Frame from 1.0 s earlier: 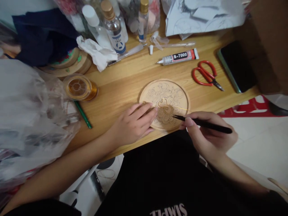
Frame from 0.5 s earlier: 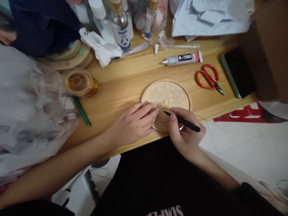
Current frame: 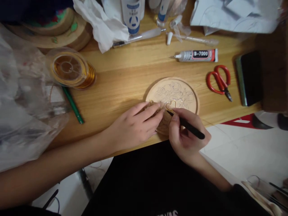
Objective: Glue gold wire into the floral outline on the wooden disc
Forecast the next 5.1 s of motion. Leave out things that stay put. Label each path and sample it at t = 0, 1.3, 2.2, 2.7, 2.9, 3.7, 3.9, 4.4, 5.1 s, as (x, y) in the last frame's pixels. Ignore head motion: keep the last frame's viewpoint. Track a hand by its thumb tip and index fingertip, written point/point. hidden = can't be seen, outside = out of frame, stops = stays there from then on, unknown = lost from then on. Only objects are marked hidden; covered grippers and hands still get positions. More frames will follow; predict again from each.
black tweezers: (185, 124) (176, 130) (178, 130) (177, 129) (178, 129) (190, 123) (189, 126) (188, 125) (184, 124)
gold wire strand: (170, 106) (167, 108) (169, 107) (162, 105) (159, 104) (158, 103) stops
right hand: (174, 116)/(173, 110) (167, 123)/(162, 121) (169, 124)/(167, 129) (169, 128)/(170, 130) (171, 128)/(171, 129) (176, 121)/(176, 114) (175, 122)/(174, 116) (175, 122)/(174, 116) (173, 121)/(171, 115)

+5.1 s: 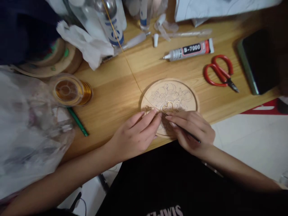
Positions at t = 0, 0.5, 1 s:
black tweezers: (181, 128) hidden (135, 91)
gold wire strand: (153, 107) (160, 111) (151, 108)
right hand: (171, 125)/(166, 121) (211, 104)/(177, 97) (130, 96)/(144, 95)

